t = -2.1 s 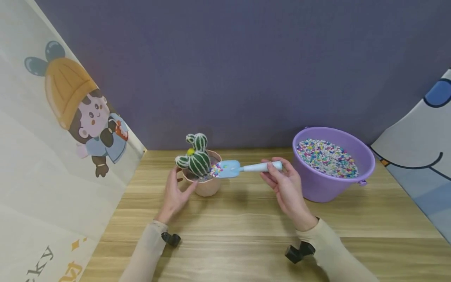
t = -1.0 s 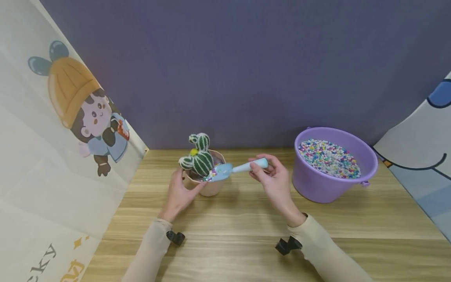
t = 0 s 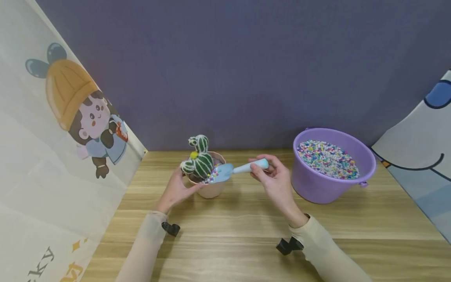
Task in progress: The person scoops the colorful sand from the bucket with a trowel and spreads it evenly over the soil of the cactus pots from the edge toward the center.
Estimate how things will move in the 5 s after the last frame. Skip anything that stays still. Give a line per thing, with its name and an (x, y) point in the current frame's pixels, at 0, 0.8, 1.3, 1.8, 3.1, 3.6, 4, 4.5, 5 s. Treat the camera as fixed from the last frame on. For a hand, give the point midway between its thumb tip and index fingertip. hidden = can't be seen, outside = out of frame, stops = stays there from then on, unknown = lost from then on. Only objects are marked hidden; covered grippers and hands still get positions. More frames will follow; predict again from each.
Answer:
light blue trowel: (235, 170) (235, 171) (236, 171) (238, 171) (240, 170) (245, 167) (260, 160) (274, 158) (287, 163)
left hand: (198, 171) (201, 174) (197, 170) (200, 171) (204, 176) (204, 175) (193, 169) (214, 182) (240, 197)
right hand: (256, 163) (252, 164) (253, 164) (255, 164) (255, 163) (264, 159) (284, 153) (303, 149) (322, 156)

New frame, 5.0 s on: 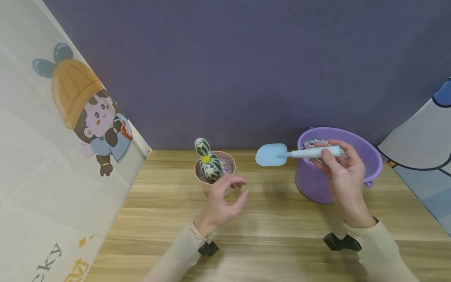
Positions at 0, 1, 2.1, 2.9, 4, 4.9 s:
light blue trowel: (294, 154) (331, 154) (358, 161) (361, 157) (352, 156) (358, 154)
left hand: (249, 189) (274, 171) (313, 164) (316, 161) (315, 160) (312, 163)
right hand: (328, 146) (374, 148) (400, 150) (399, 146) (395, 148) (411, 151)

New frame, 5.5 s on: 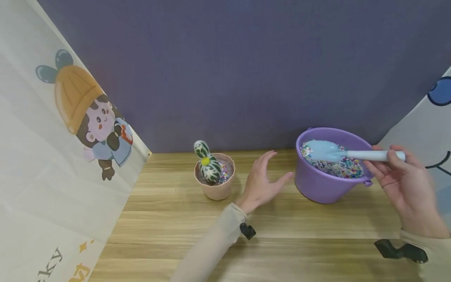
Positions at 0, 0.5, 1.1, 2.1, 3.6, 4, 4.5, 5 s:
light blue trowel: (349, 154) (336, 157) (317, 165) (293, 169) (266, 175) (259, 174) (254, 170) (250, 167)
left hand: (287, 162) (275, 167) (257, 176) (226, 190) (206, 176) (208, 178) (211, 180) (211, 179)
right hand: (399, 151) (382, 155) (358, 162) (333, 166) (297, 169) (289, 167) (279, 162) (269, 159)

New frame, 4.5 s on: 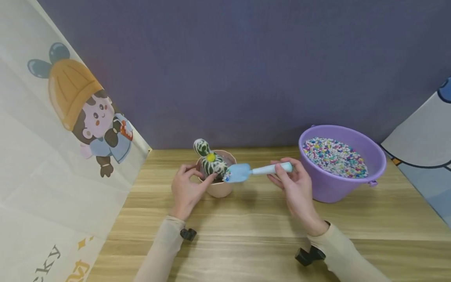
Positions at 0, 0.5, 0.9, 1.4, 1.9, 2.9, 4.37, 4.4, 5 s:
light blue trowel: (254, 172) (250, 168) (251, 167) (251, 167) (251, 166) (272, 162) (307, 154) (307, 154) (326, 152)
left hand: (210, 179) (210, 179) (207, 179) (209, 183) (214, 183) (210, 172) (241, 176) (242, 176) (257, 179)
right hand: (281, 164) (270, 160) (271, 160) (270, 160) (269, 157) (300, 150) (346, 145) (347, 145) (371, 144)

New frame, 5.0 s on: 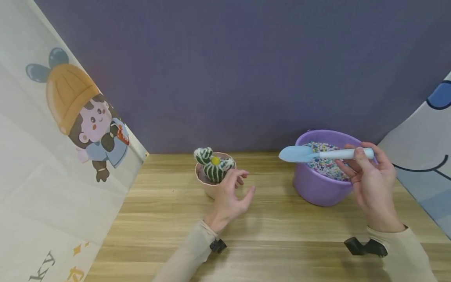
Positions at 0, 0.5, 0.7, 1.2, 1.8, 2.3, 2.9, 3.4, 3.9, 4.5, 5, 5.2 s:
light blue trowel: (321, 155) (333, 152) (337, 152) (349, 154) (353, 157) (353, 159) (351, 162) (365, 163) (363, 160) (343, 156) (353, 157) (353, 157)
left hand: (254, 183) (260, 181) (264, 180) (277, 176) (291, 174) (307, 170) (315, 161) stops
right hand: (364, 147) (375, 144) (381, 145) (398, 148) (402, 150) (404, 152) (397, 153) (413, 153) (407, 148) (385, 148) (389, 146) (389, 148)

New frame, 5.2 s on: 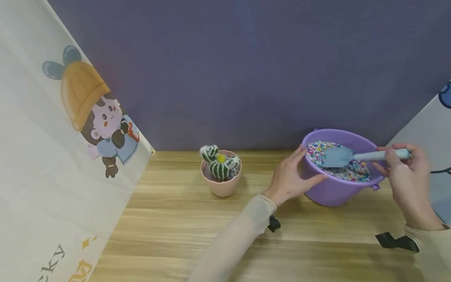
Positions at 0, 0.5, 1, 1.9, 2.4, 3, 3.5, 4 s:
light blue trowel: (359, 157) (349, 158) (357, 158) (359, 157) (341, 159) (325, 164) (316, 169) (306, 171)
left hand: (321, 161) (321, 161) (320, 161) (312, 164) (299, 167) (289, 169) (280, 173) (269, 179)
right hand: (397, 148) (389, 149) (403, 151) (411, 154) (390, 157) (372, 163) (360, 167) (349, 172)

